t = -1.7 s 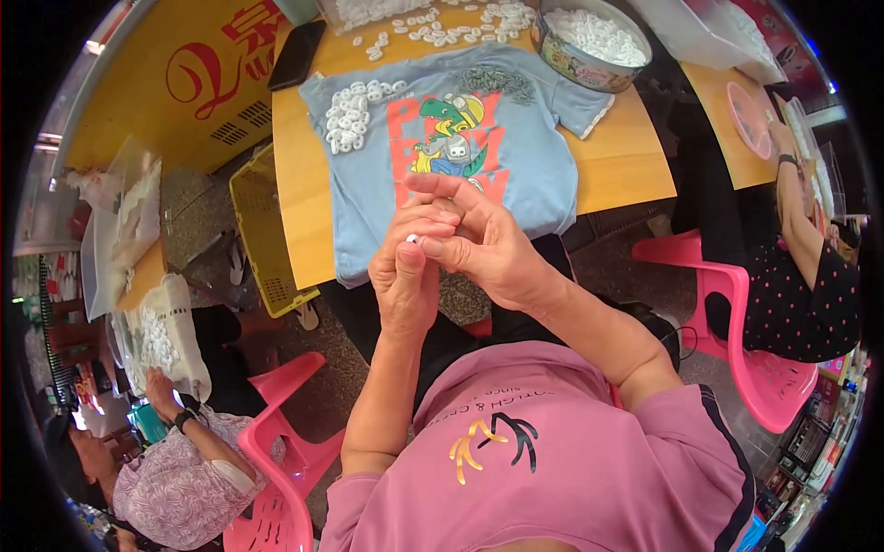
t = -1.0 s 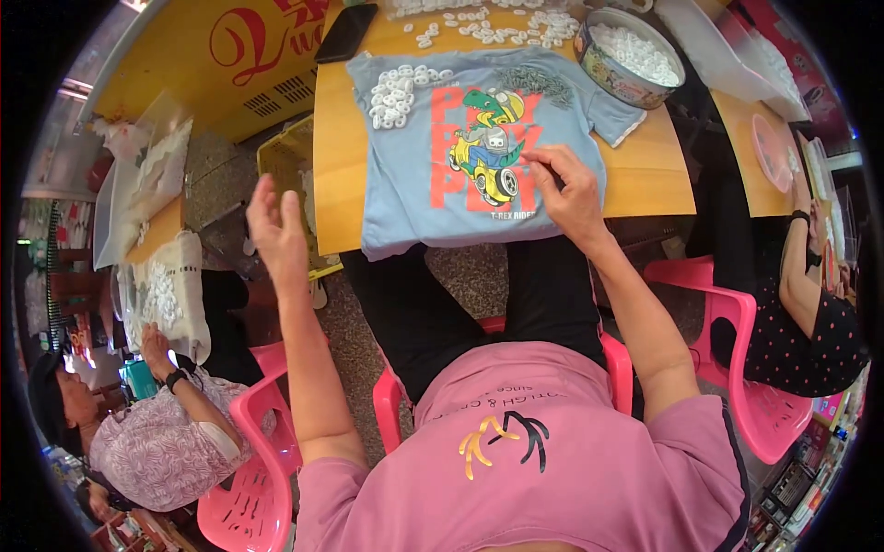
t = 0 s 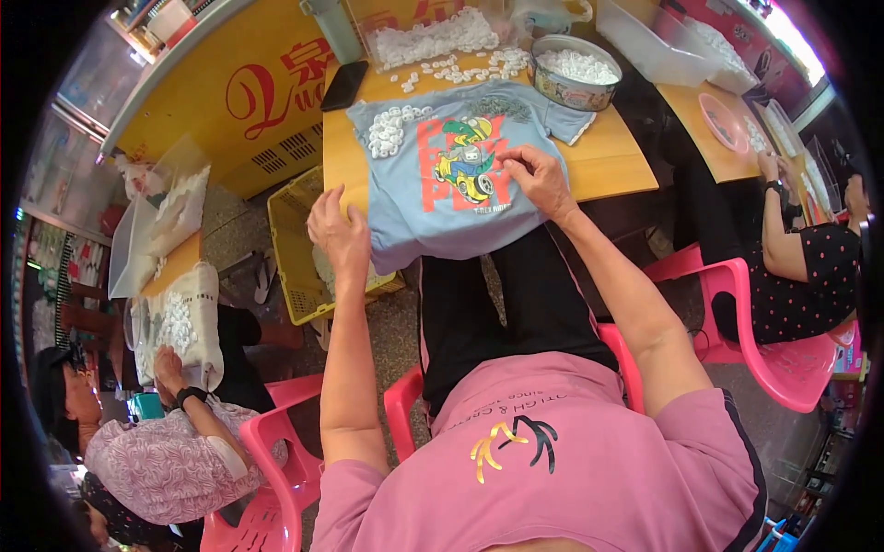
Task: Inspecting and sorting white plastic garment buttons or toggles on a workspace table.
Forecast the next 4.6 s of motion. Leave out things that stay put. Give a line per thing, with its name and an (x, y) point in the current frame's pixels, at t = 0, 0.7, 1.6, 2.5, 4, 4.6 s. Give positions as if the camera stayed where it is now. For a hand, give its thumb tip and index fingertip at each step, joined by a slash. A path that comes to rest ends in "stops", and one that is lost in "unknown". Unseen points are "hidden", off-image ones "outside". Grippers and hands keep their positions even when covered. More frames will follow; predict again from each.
small bunch of white toggle pieces: (388, 130) (394, 125) (399, 135) (412, 156) (407, 142) (398, 128)
left hand: (351, 202)/(342, 186) (398, 155)/(406, 138) (367, 142)/(372, 125) (420, 124)/(428, 107) (394, 132)/(396, 122) (457, 116)/(457, 114)
right hand: (509, 162)/(502, 158) (509, 164)/(502, 162) (509, 162)/(502, 159) (510, 166)/(506, 164) (516, 157)/(507, 152) (538, 146)/(533, 141)

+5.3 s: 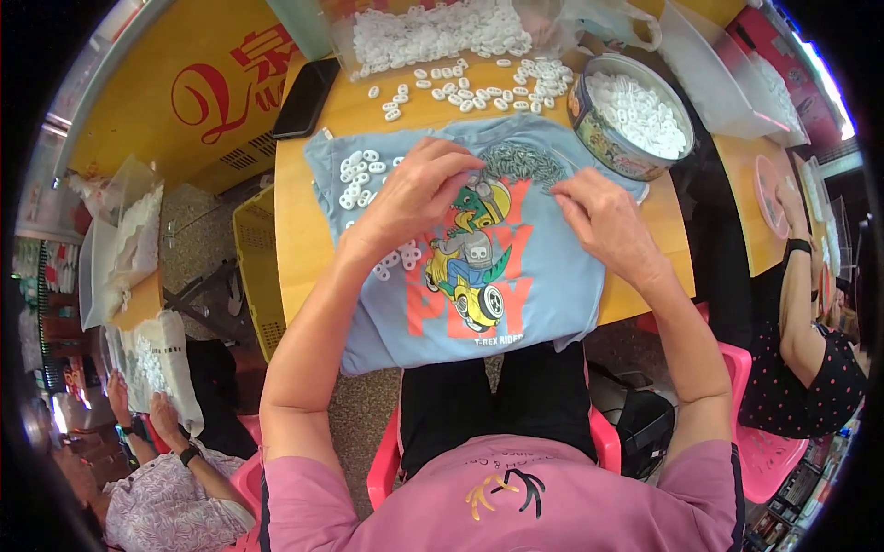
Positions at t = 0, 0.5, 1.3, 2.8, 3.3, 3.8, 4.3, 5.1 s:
handful of white toggle pieces: hidden hidden hidden (446, 30) (437, 27) (430, 22) (431, 12) (461, 87)
left hand: (460, 178)/(472, 165) (340, 91)/(345, 86) (391, 93)/(385, 92) (405, 14)/(398, 12) (411, 26)/(404, 24) (404, 19)/(399, 16) outside (436, 42)/(473, 61)
right hand: (567, 198)/(564, 192) (517, 73)/(513, 64) (474, 94)/(466, 76) outside/(471, 0) (448, 11)/(448, 12) (427, 7)/(428, 15) outside (481, 45)/(459, 54)

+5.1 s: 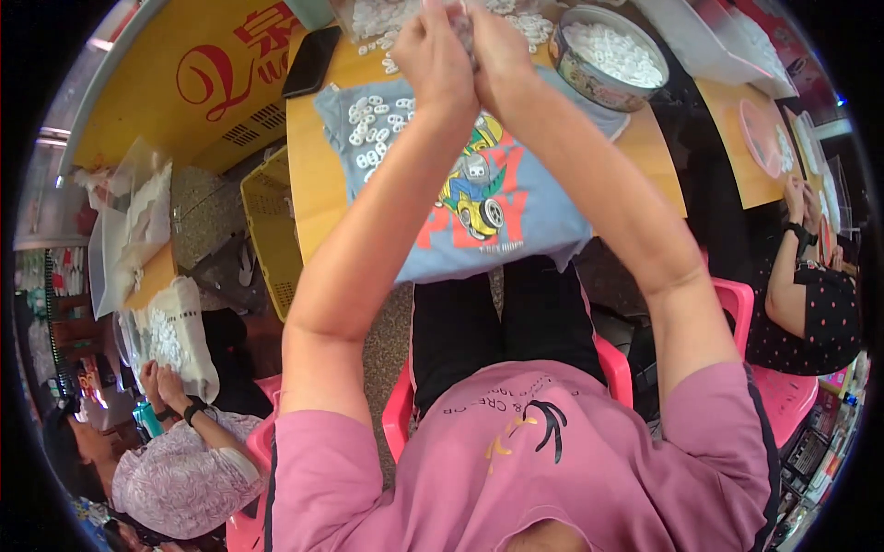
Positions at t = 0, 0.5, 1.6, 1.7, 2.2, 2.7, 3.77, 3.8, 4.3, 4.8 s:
handful of white toggle pieces: (461, 30) (470, 143) (478, 166) stops
white two-hole toggle insert: hidden hidden hidden hidden hidden (474, 210) (504, 237) (505, 237) (523, 243) (523, 235)
left hand: outside/(470, 11) (434, 101)/(472, 117) (431, 99)/(451, 95) (423, 130)/(426, 115) (398, 151)/(401, 134) (458, 216)/(448, 210) (494, 238)/(493, 228) (497, 240)/(495, 229) (517, 253)/(518, 237) (517, 239)/(520, 228)
right hand: (477, 1)/(458, 9) (490, 104)/(473, 111) (522, 164)/(507, 157) (523, 168)/(515, 158) (524, 176)/(527, 165) (496, 210)/(499, 202) (517, 246)/(509, 227) (518, 246)/(511, 228) (534, 252)/(530, 237) (538, 230)/(536, 221)

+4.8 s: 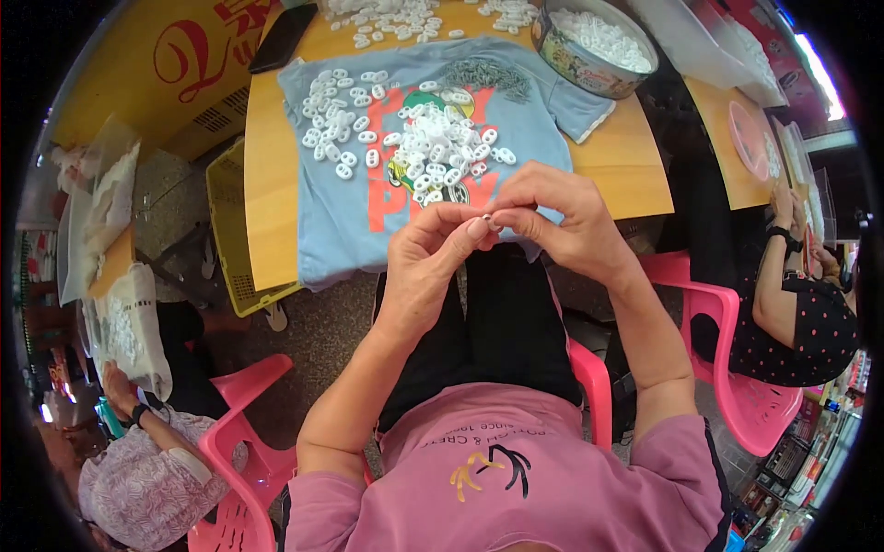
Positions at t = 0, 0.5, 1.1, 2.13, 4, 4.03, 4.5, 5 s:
right hand: (505, 213)/(503, 202) (522, 104)/(514, 87) (576, 174)/(556, 157) (531, 134)/(534, 126) (545, 157)/(549, 149) (543, 158)/(547, 150) (542, 152)/(541, 144) (533, 155)/(534, 146)

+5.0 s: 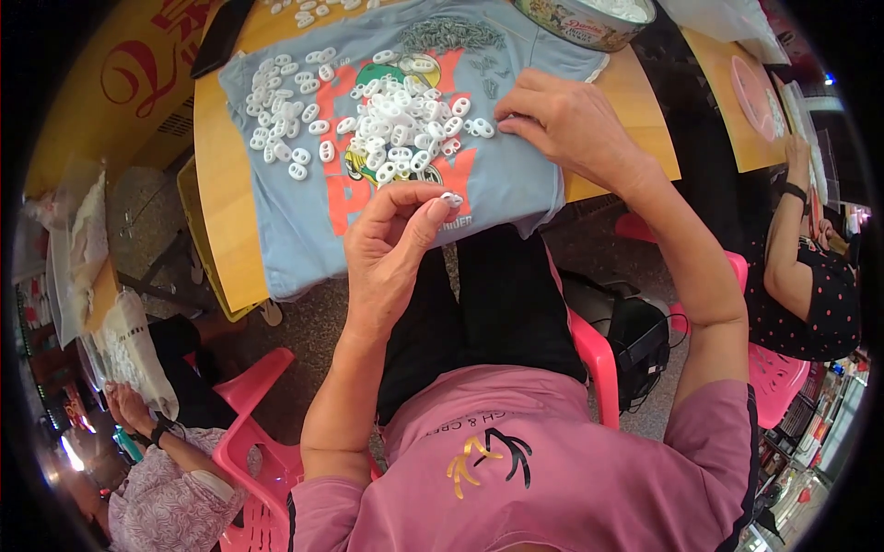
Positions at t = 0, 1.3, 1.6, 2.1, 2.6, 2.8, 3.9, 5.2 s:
white two-hole toggle insert: (452, 200) (457, 223) (461, 232) (459, 236) (461, 237) (462, 235) (464, 241) (472, 245)
small metal spring: (499, 124) (485, 210) (476, 220) (474, 220) (470, 223) (471, 222) (472, 230) (483, 230)
left hand: (440, 205)/(443, 192) (451, 227)/(456, 218) (462, 241)/(463, 226) (454, 248)/(457, 231) (456, 247)/(457, 236) (456, 245)/(458, 233) (455, 247)/(462, 238) (470, 258)/(467, 245)
right hand: (514, 122)/(514, 111) (500, 196)/(492, 188) (492, 220)/(479, 214) (498, 206)/(482, 220) (486, 214)/(475, 215) (488, 212)/(478, 217) (489, 230)/(474, 225) (504, 217)/(481, 231)

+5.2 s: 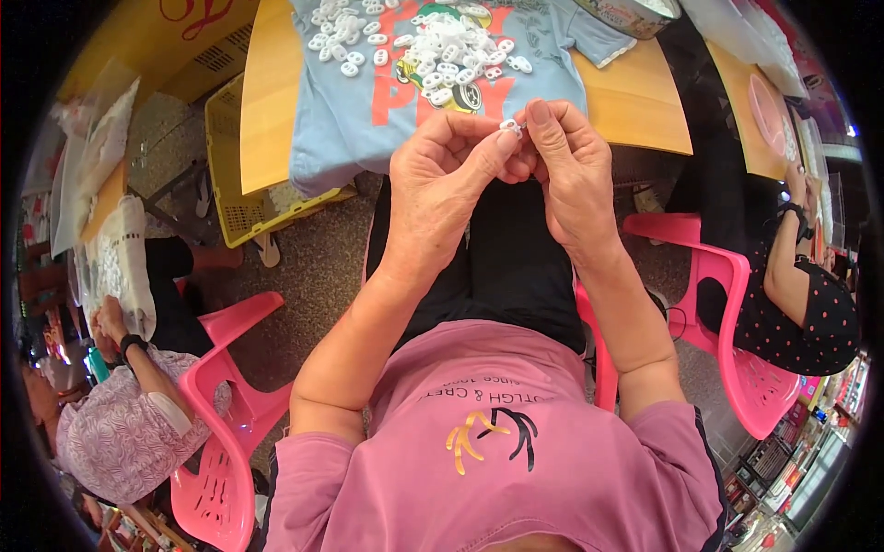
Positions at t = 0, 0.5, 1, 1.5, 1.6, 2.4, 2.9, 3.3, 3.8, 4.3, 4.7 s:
white two-hole toggle insert: (510, 128) (507, 126) (503, 127) (495, 123) (497, 123) (496, 156) (466, 162) (426, 149) (422, 154) (417, 138) (459, 130)
small metal spring: (521, 120) (516, 119) (510, 123) (509, 123) (509, 126) (503, 159) hidden hidden hidden hidden hidden
white oval toggle shell: hidden hidden hidden hidden hidden hidden (435, 96) (435, 97) (436, 103) (440, 103) (471, 91)
left hand: (508, 136)/(504, 132) (509, 135)/(500, 132) (507, 138)/(496, 134) (494, 123)/(489, 127) (496, 126)/(492, 127) (495, 159)/(492, 159) (471, 168)/(469, 165) (425, 154)/(426, 153) (420, 156)/(421, 155) (420, 146)/(415, 137) (459, 141)/(452, 126)
right hand: (542, 108)/(518, 124) (536, 108)/(516, 123) (521, 110)/(511, 125) (523, 119)/(510, 128) (525, 125)/(518, 129) (520, 152)/(523, 152) (482, 163)/(492, 165) (460, 92)/(458, 82) (456, 102)/(455, 94) (453, 111)/(441, 87) (482, 99)/(458, 77)

